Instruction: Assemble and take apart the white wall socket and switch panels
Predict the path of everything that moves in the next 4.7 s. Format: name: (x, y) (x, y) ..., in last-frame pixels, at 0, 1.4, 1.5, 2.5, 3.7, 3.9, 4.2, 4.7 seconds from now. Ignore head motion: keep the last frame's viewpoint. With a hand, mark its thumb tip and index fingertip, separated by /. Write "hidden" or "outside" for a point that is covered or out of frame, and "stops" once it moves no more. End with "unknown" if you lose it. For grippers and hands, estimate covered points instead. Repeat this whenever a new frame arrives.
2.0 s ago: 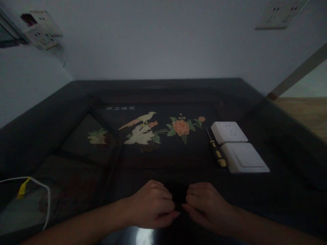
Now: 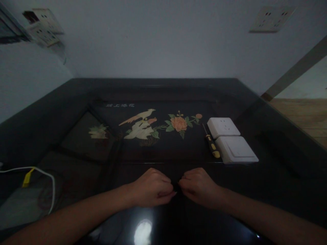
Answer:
left hand: (174, 191)/(160, 199) (174, 189)/(158, 193) (174, 189)/(158, 194) (173, 190)/(158, 194) (173, 190)/(158, 194) (173, 190)/(158, 194) (173, 189)/(157, 195) (170, 183)/(156, 191)

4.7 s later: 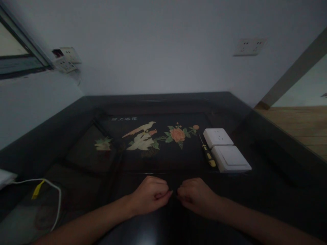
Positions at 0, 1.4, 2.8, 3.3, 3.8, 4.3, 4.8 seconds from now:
white double rocker switch panel: (231, 159) (229, 157) (184, 181) (184, 183) (184, 184) (180, 182) (169, 184)
white five-hole socket panel: (218, 137) (217, 137) (177, 151) (176, 150) (178, 150) (187, 150) (188, 151)
yellow and black screwdriver: (207, 153) hidden (145, 160) stops
right hand: (182, 198)/(185, 204) (225, 145)/(221, 137) (186, 166)/(182, 152) (185, 166)/(176, 155) (186, 169)/(178, 158) (192, 164)/(188, 154) (174, 200)/(165, 175)

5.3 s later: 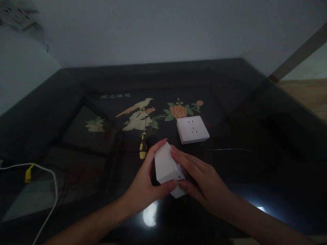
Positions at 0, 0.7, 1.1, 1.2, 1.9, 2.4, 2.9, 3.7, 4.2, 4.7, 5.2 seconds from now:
left hand: (179, 182)/(166, 141) (175, 175)/(164, 142) (176, 175)/(164, 142) (176, 175)/(164, 142) (176, 176)/(165, 142) (176, 181)/(164, 140) (175, 181)/(165, 141) (177, 180)/(169, 144) (177, 180)/(168, 144) (179, 181)/(170, 146) (181, 181)/(171, 148)
right hand: (177, 182)/(168, 152) (174, 185)/(168, 149) (173, 184)/(167, 149) (174, 184)/(167, 149) (173, 184)/(168, 148) (171, 188)/(168, 150) (171, 189)/(167, 151) (172, 188)/(168, 152) (174, 182)/(167, 150) (178, 181)/(168, 152) (183, 179)/(167, 154)

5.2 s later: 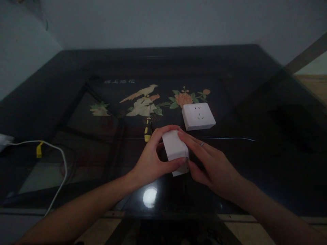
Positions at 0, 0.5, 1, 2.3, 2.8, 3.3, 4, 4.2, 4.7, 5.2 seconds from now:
left hand: (187, 160)/(178, 130) (186, 163)/(180, 132) (184, 162)/(181, 134) (183, 161)/(180, 135) (182, 159)/(178, 133) (185, 153)/(170, 125) (188, 156)/(173, 125) (187, 158)/(175, 126) (186, 159)/(176, 129) (187, 159)/(176, 131)
right hand: (189, 160)/(174, 134) (191, 160)/(176, 139) (191, 160)/(177, 139) (191, 161)/(179, 140) (189, 158)/(178, 139) (187, 160)/(176, 132) (189, 156)/(178, 132) (189, 155)/(180, 134) (188, 158)/(177, 134) (191, 157)/(178, 132)

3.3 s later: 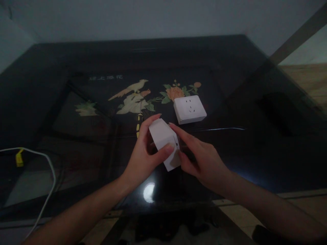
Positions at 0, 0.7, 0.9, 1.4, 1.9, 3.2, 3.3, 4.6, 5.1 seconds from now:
left hand: (176, 146)/(160, 119) (179, 149)/(164, 119) (179, 151)/(166, 120) (178, 152)/(167, 123) (180, 152)/(167, 125) (178, 148)/(161, 126) (177, 149)/(161, 125) (172, 146)/(159, 120) (169, 143)/(159, 118)
right hand: (179, 152)/(166, 126) (181, 148)/(169, 126) (181, 148)/(171, 127) (180, 150)/(167, 128) (183, 150)/(168, 126) (181, 143)/(167, 126) (180, 144)/(166, 126) (170, 145)/(163, 122) (170, 146)/(161, 122)

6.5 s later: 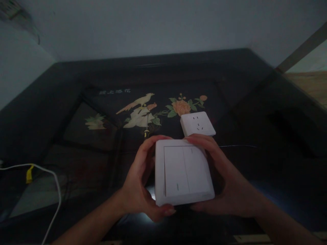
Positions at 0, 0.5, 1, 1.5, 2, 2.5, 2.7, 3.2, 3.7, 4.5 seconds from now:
white double rocker switch panel: (183, 171) (185, 163) (189, 166) (192, 166) (183, 156) (176, 156) (175, 156) (176, 161) (172, 163) (170, 162)
left hand: (179, 216)/(165, 139) (178, 198)/(164, 133) (181, 182)/(179, 144) (184, 185)/(181, 145) (175, 169)/(166, 135) (170, 166)/(161, 131) (172, 173)/(160, 130) (180, 190)/(157, 127) (172, 171)/(156, 131) (182, 183)/(162, 132)
right hand: (188, 206)/(187, 142) (189, 196)/(200, 130) (188, 180)/(189, 136) (186, 174)/(188, 140) (187, 166)/(190, 140) (183, 176)/(187, 141) (182, 181)/(186, 137) (177, 185)/(181, 139) (172, 182)/(174, 143) (171, 184)/(173, 146)

